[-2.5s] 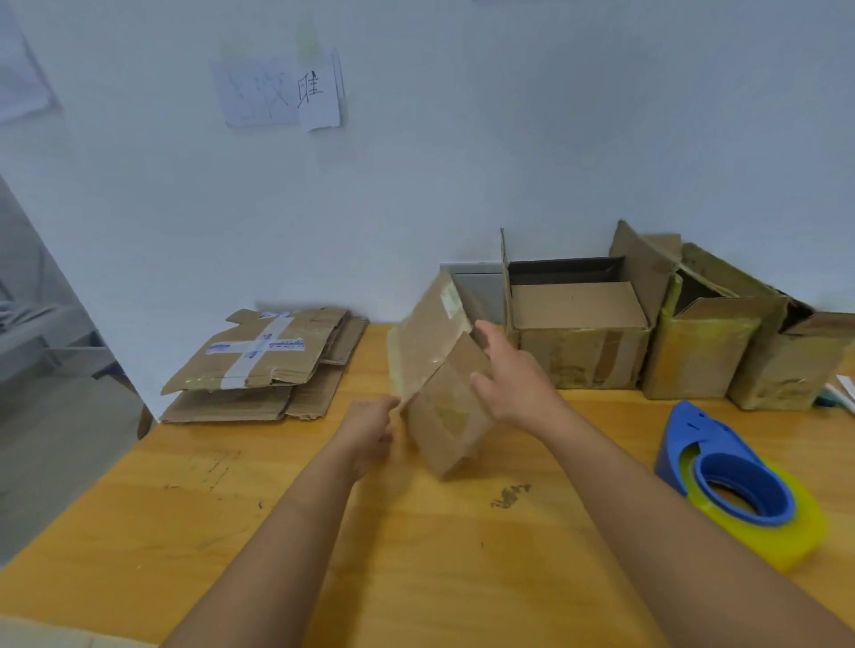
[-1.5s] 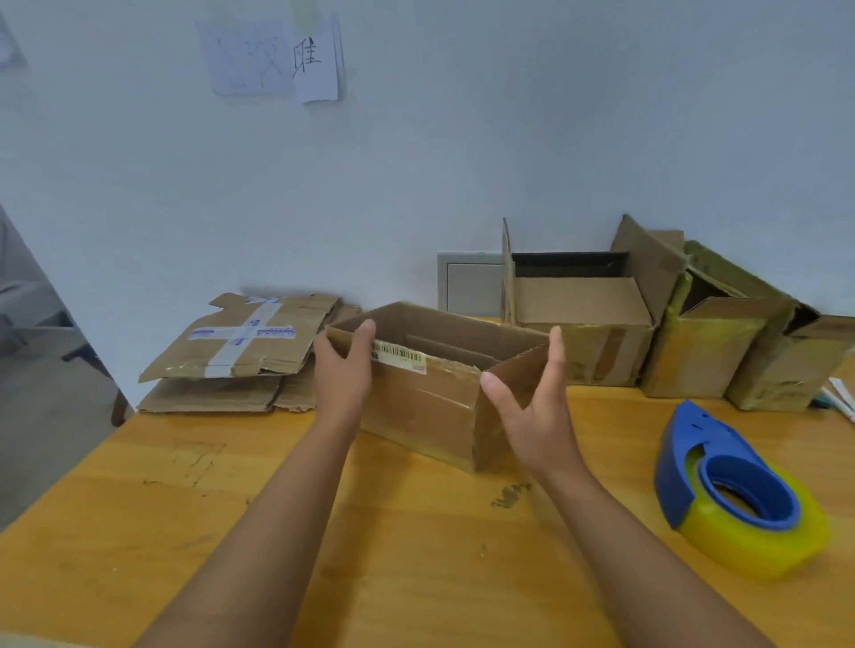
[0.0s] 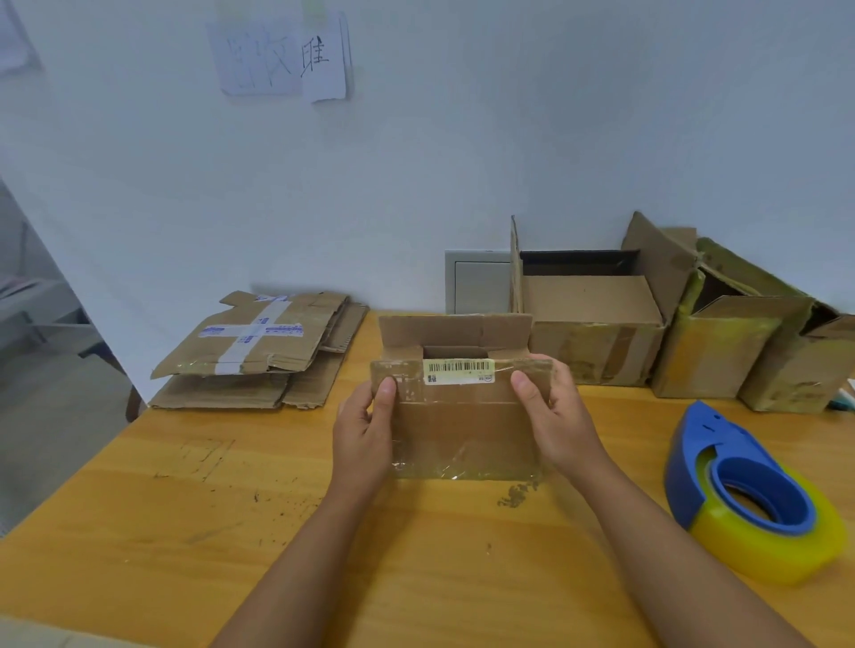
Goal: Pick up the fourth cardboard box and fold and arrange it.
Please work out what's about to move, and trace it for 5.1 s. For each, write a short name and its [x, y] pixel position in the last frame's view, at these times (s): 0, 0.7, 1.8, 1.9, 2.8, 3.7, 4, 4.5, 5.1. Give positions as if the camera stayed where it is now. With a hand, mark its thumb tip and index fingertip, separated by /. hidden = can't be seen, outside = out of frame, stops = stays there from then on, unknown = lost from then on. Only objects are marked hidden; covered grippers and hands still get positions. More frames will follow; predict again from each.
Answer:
small cardboard box with shipping label: [461, 401] [459, 400] [464, 408] [462, 414] [478, 411] [485, 411] [490, 399] [471, 407] [465, 399]
left hand: [384, 379]/[405, 382] [411, 372]/[397, 301] [439, 398]/[415, 353] [437, 408]/[414, 361] [459, 406]/[431, 358] [429, 379]/[427, 352] [424, 372]/[429, 344] [404, 376]/[391, 343] [399, 384]/[388, 351]
right hand: [513, 372]/[509, 357] [504, 377]/[554, 333] [479, 414]/[498, 346] [478, 423]/[497, 352] [494, 425]/[516, 353] [542, 375]/[550, 349] [551, 363]/[556, 335] [540, 381]/[533, 354] [533, 383]/[529, 357]

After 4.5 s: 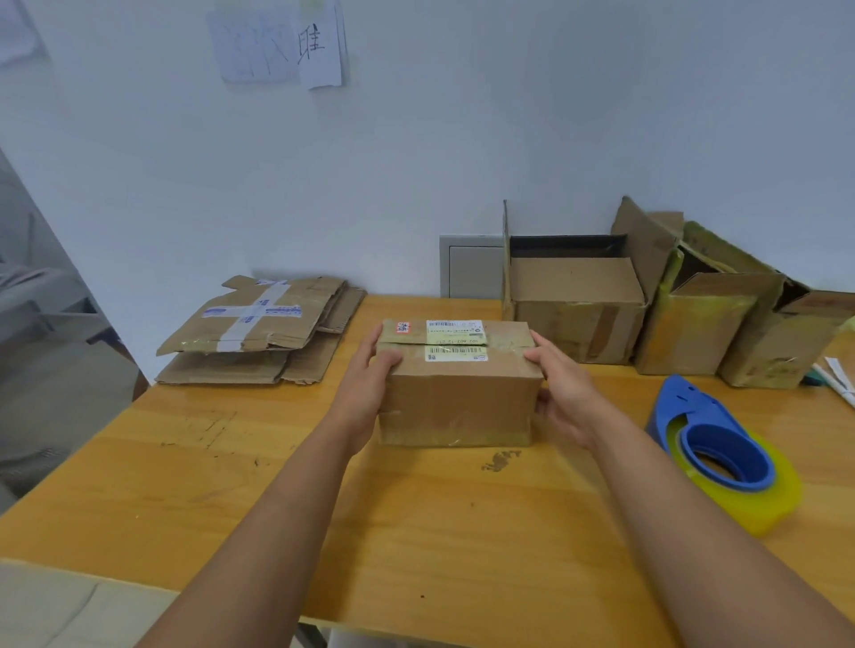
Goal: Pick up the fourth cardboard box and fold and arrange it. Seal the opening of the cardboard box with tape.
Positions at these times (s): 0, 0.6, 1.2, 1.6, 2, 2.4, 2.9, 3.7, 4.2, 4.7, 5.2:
small cardboard box with shipping label: [458, 379] [453, 372] [459, 406] [464, 397] [489, 405] [537, 413] [532, 413] [524, 413] [523, 411] [517, 406] [517, 406]
blue tape dispenser with yellow roll: [723, 454] [723, 454] [723, 454] [723, 454] [723, 454] [718, 452] [721, 449] [543, 349] [532, 346] [545, 338] [550, 340]
left hand: [395, 349]/[383, 319] [391, 357]/[381, 327] [400, 388]/[383, 359] [441, 390]/[425, 357] [486, 427]/[469, 375] [523, 425]/[511, 376] [517, 423]/[511, 375] [493, 401]/[481, 380] [493, 401]/[477, 375] [434, 336]/[475, 367] [456, 329]/[478, 357]
right hand: [524, 355]/[519, 330] [518, 357]/[516, 334] [515, 383]/[518, 365] [490, 397]/[500, 367] [505, 414]/[523, 370] [633, 421]/[672, 401] [660, 440]/[690, 389] [567, 322]/[562, 299] [535, 318]/[534, 285] [555, 323]/[559, 285] [569, 326]/[563, 292]

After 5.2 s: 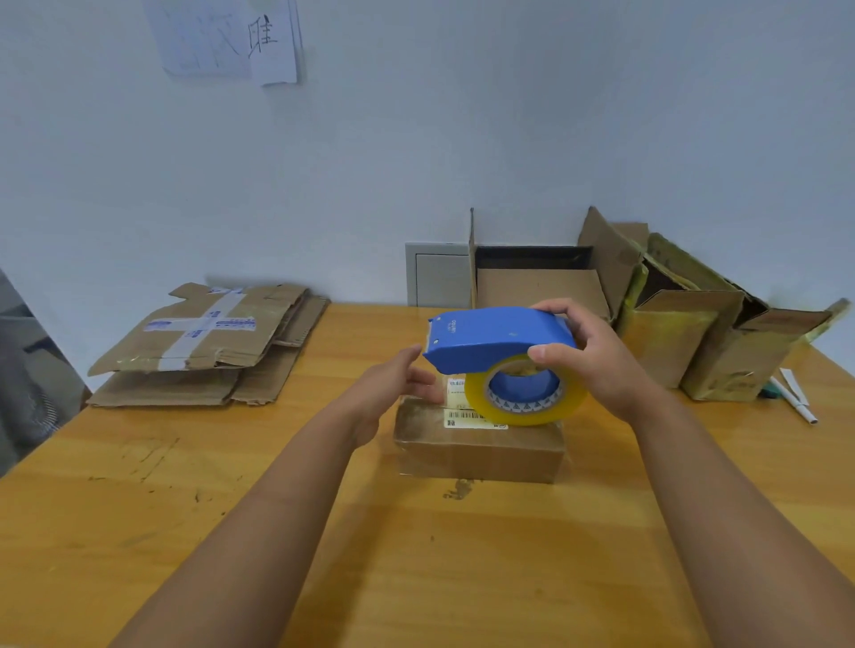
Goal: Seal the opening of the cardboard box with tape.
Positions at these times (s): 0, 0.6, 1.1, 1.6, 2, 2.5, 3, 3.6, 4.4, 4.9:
small cardboard box with shipping label: [478, 434] [478, 434] [478, 434] [478, 434] [478, 435] [480, 438] [451, 430] [446, 426] stops
blue tape dispenser with yellow roll: [512, 365] [499, 363] [518, 371] [515, 374] [517, 374] [518, 376] [480, 373] [467, 370] [495, 376] [498, 378]
left hand: [417, 347]/[441, 376] [408, 368]/[414, 374] [379, 387]/[380, 398] [381, 397]/[379, 408] [397, 414]/[398, 424] [410, 397]/[417, 408] [400, 430]/[392, 380] [418, 402]/[409, 379] [427, 427]/[412, 374] [449, 437]/[423, 385]
right hand: [531, 351]/[526, 312] [507, 343]/[503, 304] [513, 344]/[506, 315] [511, 347]/[504, 320] [514, 349]/[506, 319] [513, 349]/[510, 316] [471, 344]/[479, 312] [463, 334]/[468, 302] [480, 341]/[481, 311] [486, 339]/[487, 310]

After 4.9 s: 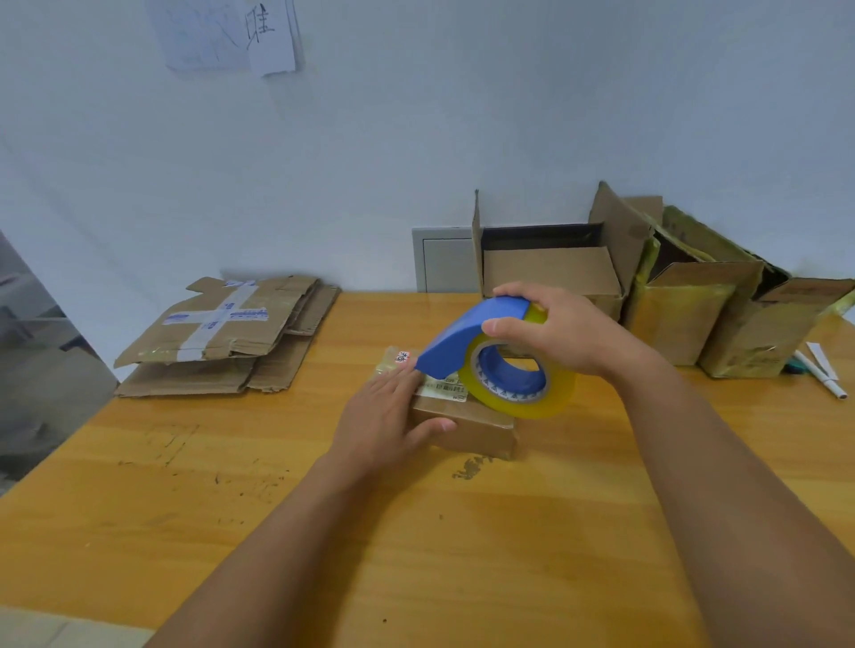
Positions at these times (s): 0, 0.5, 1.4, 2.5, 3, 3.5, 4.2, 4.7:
small cardboard box with shipping label: [444, 404] [449, 402] [417, 378] [405, 360] [413, 361] [414, 354] stops
blue tape dispenser with yellow roll: [500, 357] [547, 378] [514, 380] [506, 401] [540, 421] [539, 423] [533, 422] [523, 416]
left hand: [455, 419]/[430, 369] [459, 429]/[435, 366] [476, 418]/[448, 351] [445, 400]/[446, 352] [446, 398]/[450, 351] [443, 390]/[450, 346] [464, 371]/[450, 354] [460, 383]/[447, 356]
right hand: [488, 319]/[489, 290] [551, 340]/[542, 309] [522, 346]/[523, 312] [507, 389]/[524, 349] [534, 399]/[548, 362] [529, 406]/[546, 364] [509, 386]/[520, 350] [500, 372]/[519, 357]

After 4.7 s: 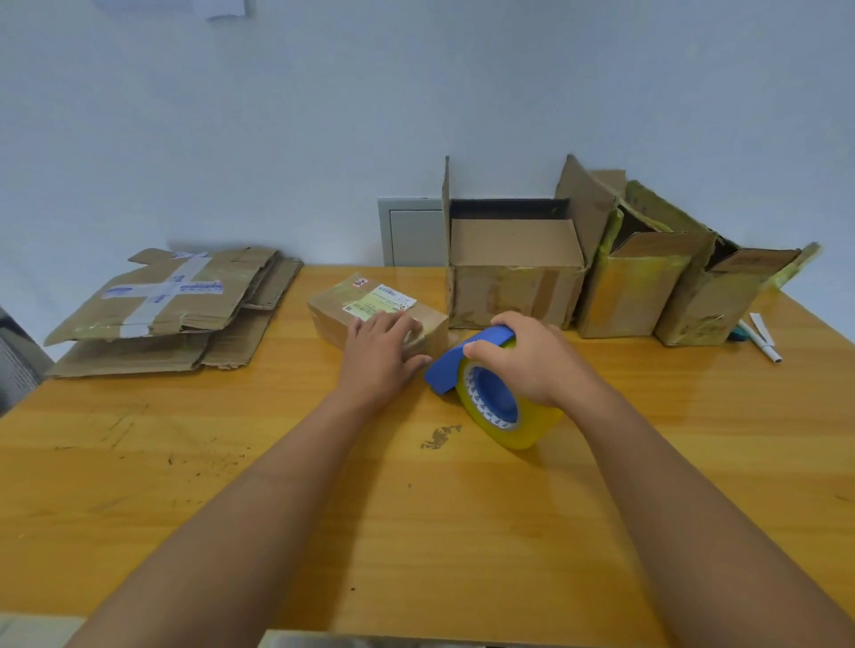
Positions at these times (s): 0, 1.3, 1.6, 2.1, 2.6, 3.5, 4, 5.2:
small cardboard box with shipping label: [377, 321] [372, 332] [376, 335] [370, 338] [370, 338] [372, 336] [375, 334] [364, 342]
blue tape dispenser with yellow roll: [492, 385] [504, 355] [438, 301] [394, 299] [400, 300] [387, 302] [391, 299] [392, 286]
left hand: [429, 354]/[416, 328] [385, 370]/[383, 329] [372, 362]/[372, 331] [374, 375]/[368, 348] [371, 368]/[365, 352] [377, 378]/[365, 346] [373, 376]/[369, 357] [374, 391]/[367, 355]
right hand: [469, 341]/[488, 326] [506, 320]/[536, 297] [452, 281]/[482, 246] [400, 276]/[430, 244] [409, 279]/[442, 244] [396, 285]/[425, 241] [393, 278]/[422, 243] [405, 271]/[429, 235]

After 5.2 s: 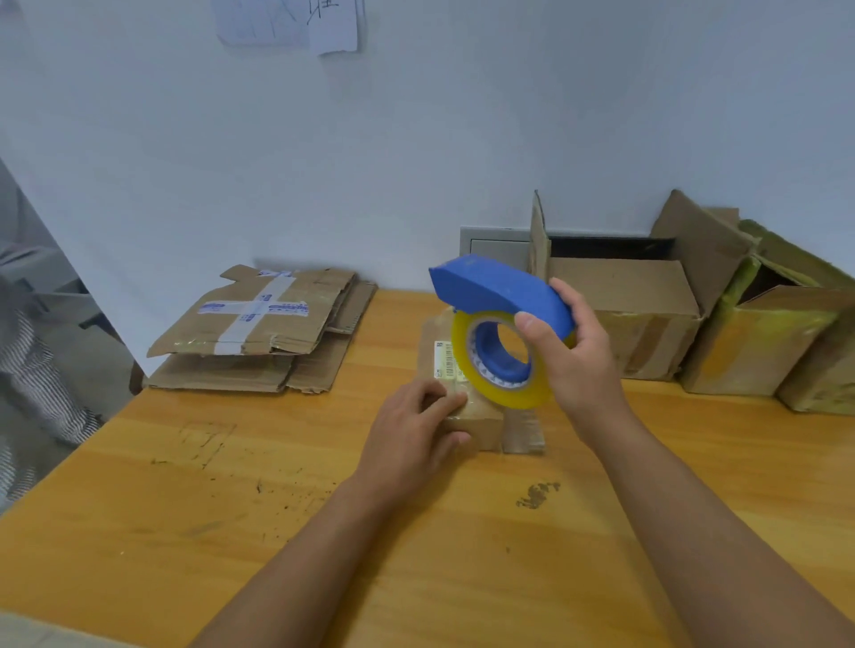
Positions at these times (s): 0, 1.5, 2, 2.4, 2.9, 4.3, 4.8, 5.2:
blue tape dispenser with yellow roll: [505, 331] [499, 372] [513, 369] [553, 374] [586, 401] [556, 431] [556, 433] [592, 444]
left hand: [466, 436]/[459, 395] [400, 367]/[439, 388] [426, 351]/[434, 356] [417, 345]/[414, 360] [401, 387]/[398, 400] [427, 416]/[435, 391] [467, 425]/[451, 401] [466, 431]/[449, 402]
right hand: [527, 318]/[545, 278] [529, 338]/[515, 300] [548, 339]/[531, 303] [578, 346]/[557, 297] [600, 379]/[576, 331] [564, 402]/[554, 362] [561, 409]/[553, 367] [591, 420]/[562, 371]

